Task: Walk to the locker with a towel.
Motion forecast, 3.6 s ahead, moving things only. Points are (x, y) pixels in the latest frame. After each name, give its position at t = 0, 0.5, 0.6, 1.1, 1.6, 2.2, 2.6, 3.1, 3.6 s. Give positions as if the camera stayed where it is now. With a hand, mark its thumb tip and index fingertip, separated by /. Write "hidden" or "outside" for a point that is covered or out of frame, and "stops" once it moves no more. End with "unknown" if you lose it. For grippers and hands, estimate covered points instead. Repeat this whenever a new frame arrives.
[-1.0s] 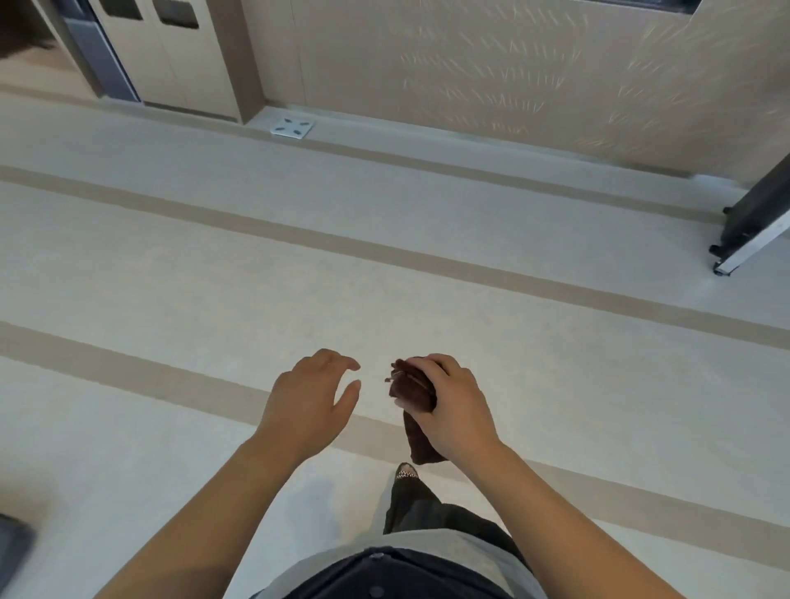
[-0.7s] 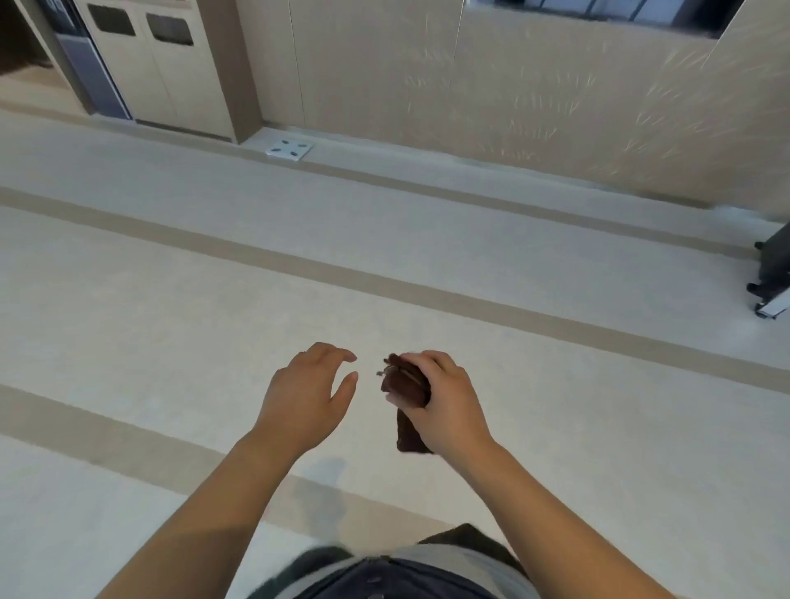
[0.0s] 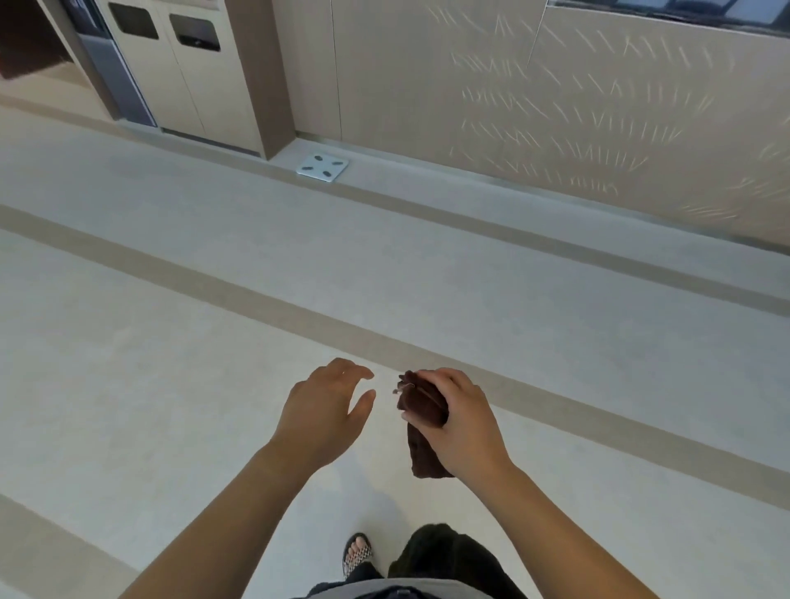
dark brown towel: (425, 424) (436, 230) (438, 208) (370, 133) (330, 78) (289, 39) (229, 18) (199, 6) outside
left hand: (371, 389)/(372, 372) (406, 210)/(405, 208) (409, 185)/(409, 185) (345, 121)/(345, 122) (305, 66)/(306, 69) (268, 28)/(268, 31) (209, 9)/(209, 13) outside outside
right hand: (403, 413)/(413, 373) (423, 223)/(429, 206) (426, 203)/(431, 188) (360, 130)/(362, 120) (322, 75)/(324, 67) (281, 36)/(282, 32) (222, 16)/(221, 10) (190, 3)/outside outside

